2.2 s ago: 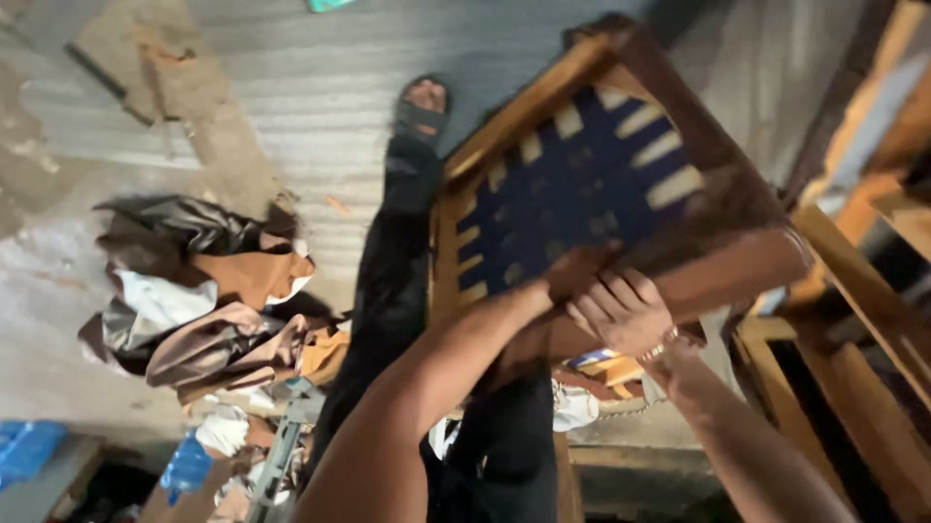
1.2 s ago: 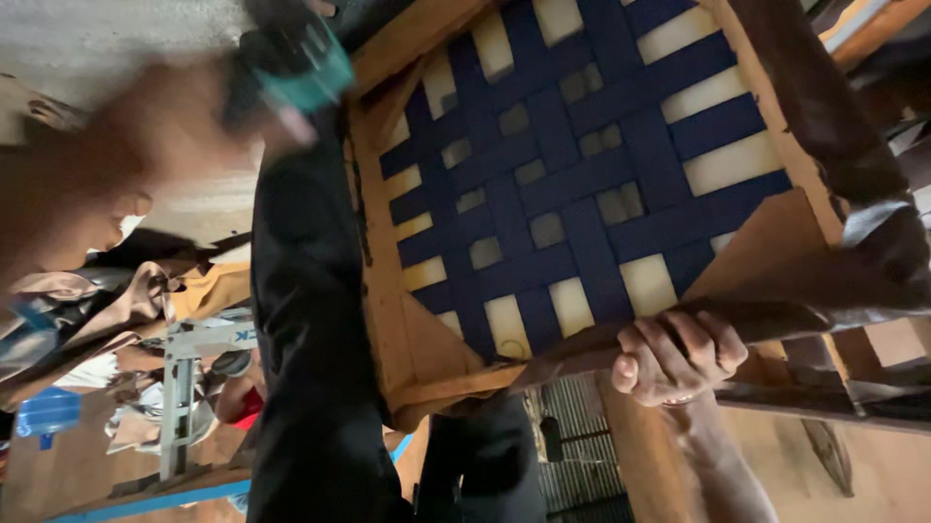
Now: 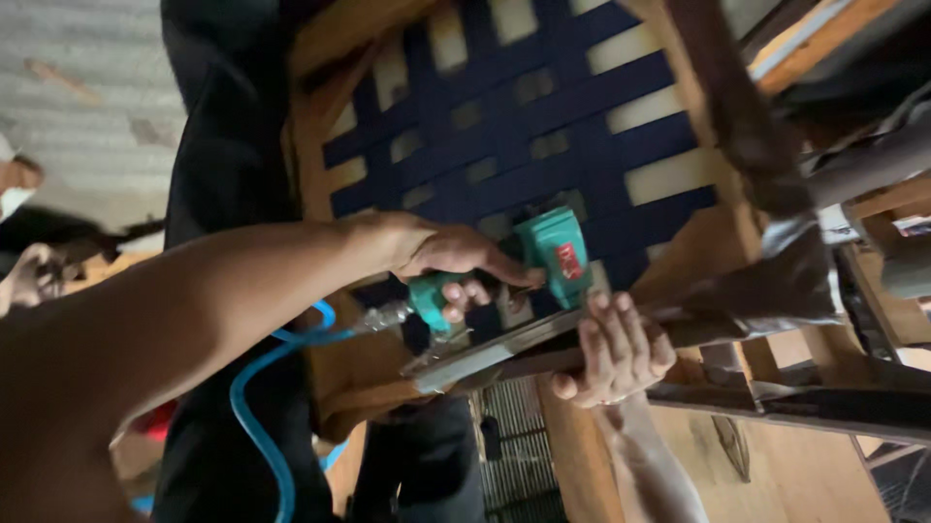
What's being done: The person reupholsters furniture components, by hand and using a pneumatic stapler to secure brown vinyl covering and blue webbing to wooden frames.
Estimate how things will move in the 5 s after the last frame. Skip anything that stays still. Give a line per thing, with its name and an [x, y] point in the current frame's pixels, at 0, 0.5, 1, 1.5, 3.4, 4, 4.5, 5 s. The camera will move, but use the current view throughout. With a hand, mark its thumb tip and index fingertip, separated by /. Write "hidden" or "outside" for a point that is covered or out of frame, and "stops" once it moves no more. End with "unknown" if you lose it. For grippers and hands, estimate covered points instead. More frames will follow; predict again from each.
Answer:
brown vinyl-covered wooden seat frame with blue webbing: [531, 153] [570, 189] [611, 195] [657, 204] [580, 147] [570, 137] stops
teal pneumatic stapler with blue hose: [516, 288] outside hidden hidden outside [705, 249] [658, 247] [603, 255]
left hand: [536, 268]/[503, 294] outside [680, 118]/[597, 127] [692, 78]/[598, 102] outside [630, 259]/[604, 298] [607, 261]/[590, 295] [568, 265]/[545, 296]
right hand: [574, 401]/[599, 335] [554, 358]/[561, 304] [474, 302]/[482, 279] [578, 385]/[607, 359] [735, 317]/[738, 317] [731, 321]/[736, 311] [731, 318]/[735, 315] [741, 306]/[736, 298]

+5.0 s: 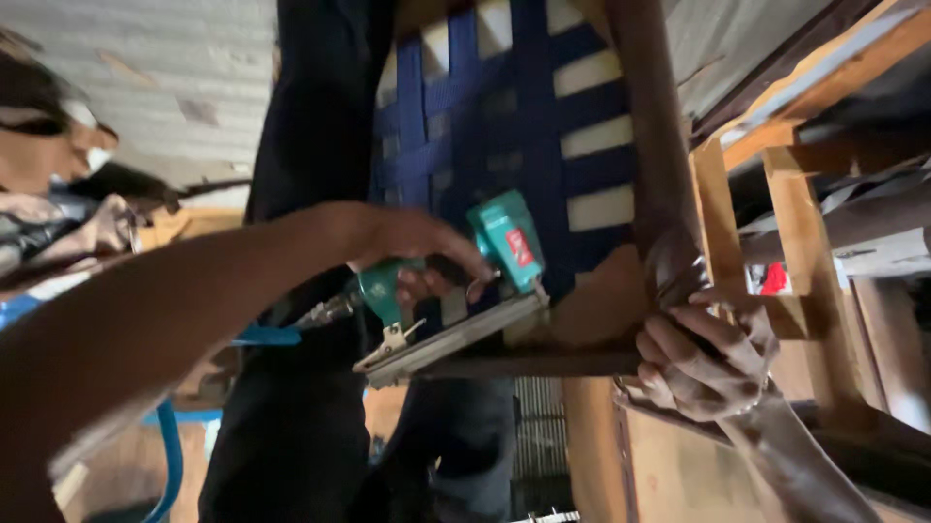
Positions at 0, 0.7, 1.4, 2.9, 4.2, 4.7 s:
brown vinyl-covered wooden seat frame with blue webbing: [509, 160] [513, 161] [526, 148] [575, 304] [475, 234] [473, 213]
teal pneumatic stapler with blue hose: [465, 283] [468, 278] [537, 301] outside stops
left hand: [493, 277]/[471, 302] [492, 274]/[468, 301] [566, 297]/[538, 325] [635, 309]/[710, 305] [261, 297]/[258, 276] [274, 243]/[268, 228]
right hand: [638, 341]/[643, 332] [642, 351]/[647, 324] [712, 369]/[707, 314] [560, 304]/[606, 285] [454, 285]/[484, 267] [432, 295]/[465, 263]

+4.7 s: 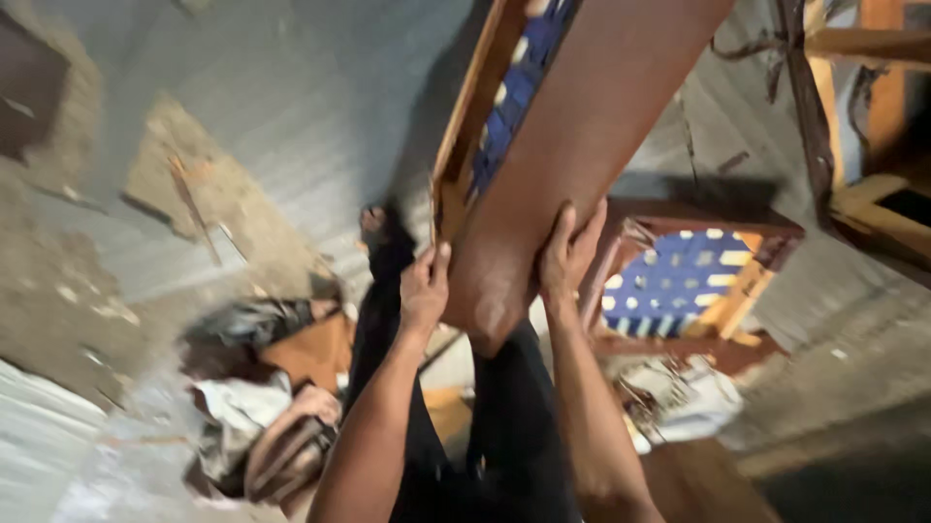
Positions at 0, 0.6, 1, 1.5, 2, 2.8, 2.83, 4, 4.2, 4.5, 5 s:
brown vinyl-covered wooden seat frame with blue webbing: [560, 131] [524, 134] [525, 141] [487, 122] [468, 83] [519, 124] [521, 124] [539, 177] [508, 140] [521, 165] [486, 118]
left hand: [442, 251]/[441, 257] [457, 185]/[474, 196] [461, 196]/[472, 214] [423, 184]/[433, 211] [391, 167]/[375, 171] [394, 303]/[432, 290] [397, 301]/[436, 288] [472, 258]/[514, 237] [514, 279]/[550, 276] [427, 305]/[486, 266] [292, 305]/[368, 274]
right hand: [570, 215]/[593, 192] [579, 212]/[552, 188] [575, 227]/[563, 198] [499, 264]/[517, 236] [401, 317]/[393, 308] [397, 296]/[390, 288] [397, 295]/[389, 286] [417, 302]/[410, 283] [397, 297]/[388, 277] [385, 299]/[385, 283] [400, 312]/[398, 290]

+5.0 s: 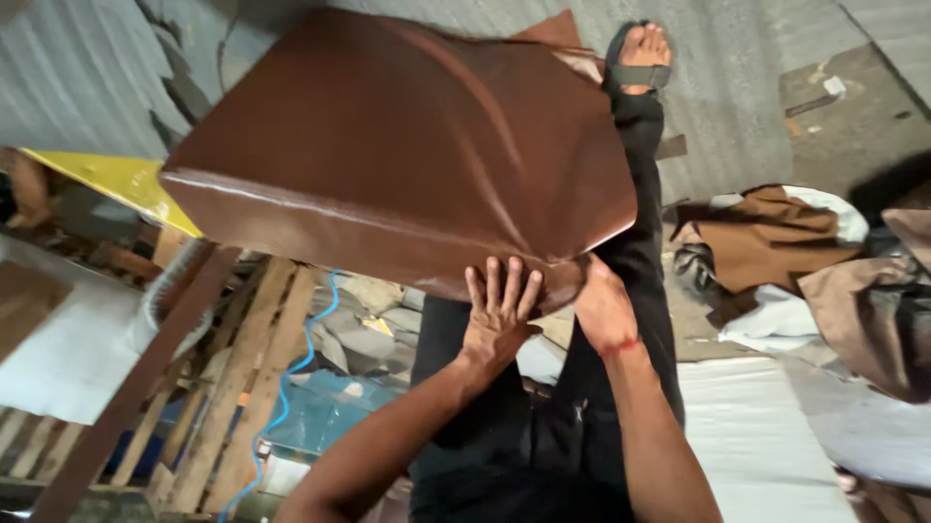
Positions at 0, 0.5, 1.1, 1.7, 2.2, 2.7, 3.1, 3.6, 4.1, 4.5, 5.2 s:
brown vinyl-covered wooden seat frame with blue webbing: [407, 157] [413, 156] [386, 164] [365, 183] [373, 174] [386, 117] [367, 53] [384, 69] [407, 41] [478, 100] [509, 141]
left hand: [538, 335]/[538, 276] [551, 330]/[551, 270] [381, 234]/[337, 259] [383, 251]/[362, 252] [383, 246]/[369, 231] [411, 187]/[442, 170] [529, 186]/[558, 159] [567, 175]/[601, 184] [579, 165]/[607, 166] [550, 196]/[550, 183] [536, 225]/[551, 219]
right hand: [580, 269]/[566, 254] [633, 220]/[666, 199] [455, 240]/[428, 178] [400, 250]/[355, 199] [444, 237]/[406, 207] [505, 201]/[462, 167] [493, 177]/[438, 145] [487, 190]/[432, 154] [551, 211]/[497, 180] [578, 241]/[538, 212] [646, 220]/[688, 174]

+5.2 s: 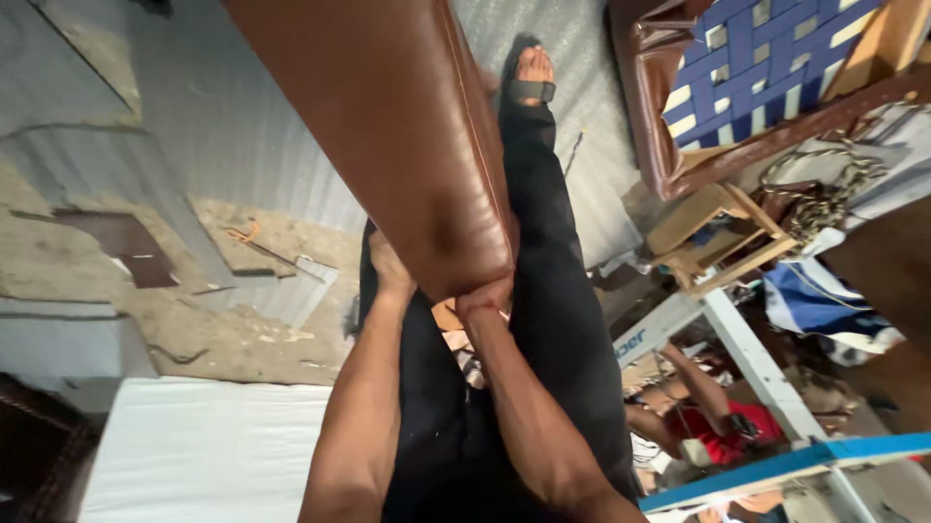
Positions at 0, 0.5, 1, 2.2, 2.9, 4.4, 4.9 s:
brown vinyl-covered wooden seat frame with blue webbing: [407, 123] [431, 114] [484, 37] outside outside outside [431, 28]
left hand: [407, 216]/[420, 218] [428, 206]/[441, 209] [444, 189]/[451, 191] [467, 179]/[484, 184] [527, 139]/[549, 164] unknown
right hand: [454, 259]/[489, 245] [464, 225]/[491, 219] [461, 281]/[479, 274] [468, 145]/[506, 111] [540, 63]/[564, 78] [487, 204]/[477, 186] [471, 218]/[483, 198]

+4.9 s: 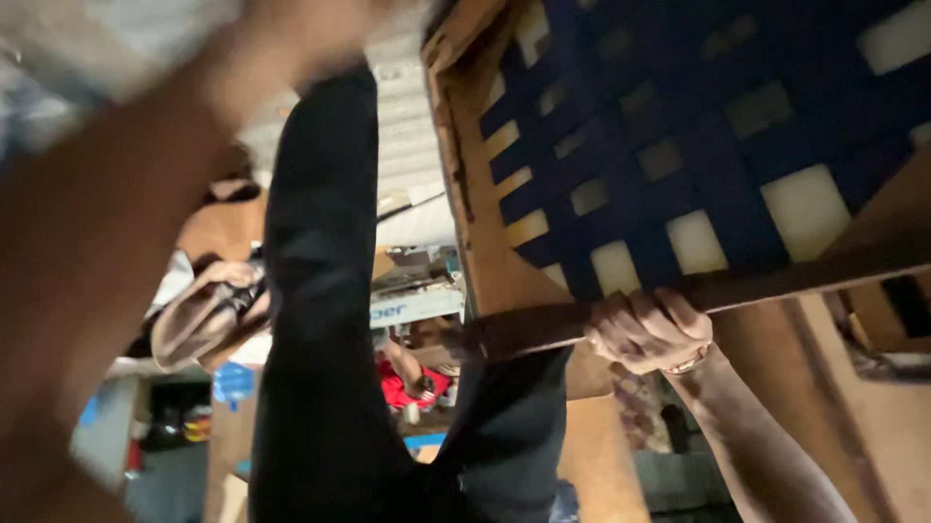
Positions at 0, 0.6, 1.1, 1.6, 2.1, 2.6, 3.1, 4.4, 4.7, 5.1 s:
brown vinyl-covered wooden seat frame with blue webbing: [684, 145] [676, 112] [676, 100] [680, 91] [661, 95] [670, 120] [650, 133] [668, 114] [643, 114] [657, 153]
teal pneumatic stapler with blue hose: hidden [504, 289] [536, 265] [549, 241] [613, 236] [666, 52] [367, 112] [446, 337] [443, 320] [458, 296]
left hand: [444, 54]/[388, 39] [524, 279]/[511, 301] [556, 254]/[534, 277] [569, 231]/[561, 256] [641, 217]/[614, 242] [654, 70]/[618, 56] [386, 150]/[359, 75] [460, 329]/[452, 349] [459, 308]/[452, 330] [475, 291]/[464, 305]
right hand: [593, 325]/[607, 312] [611, 314]/[629, 300] [614, 335]/[635, 279] [719, 324]/[727, 280] [724, 330]/[752, 245] [731, 309]/[758, 235] [520, 358]/[508, 342] [545, 294]/[542, 294] [584, 217]/[606, 203] [750, 266]/[740, 207]

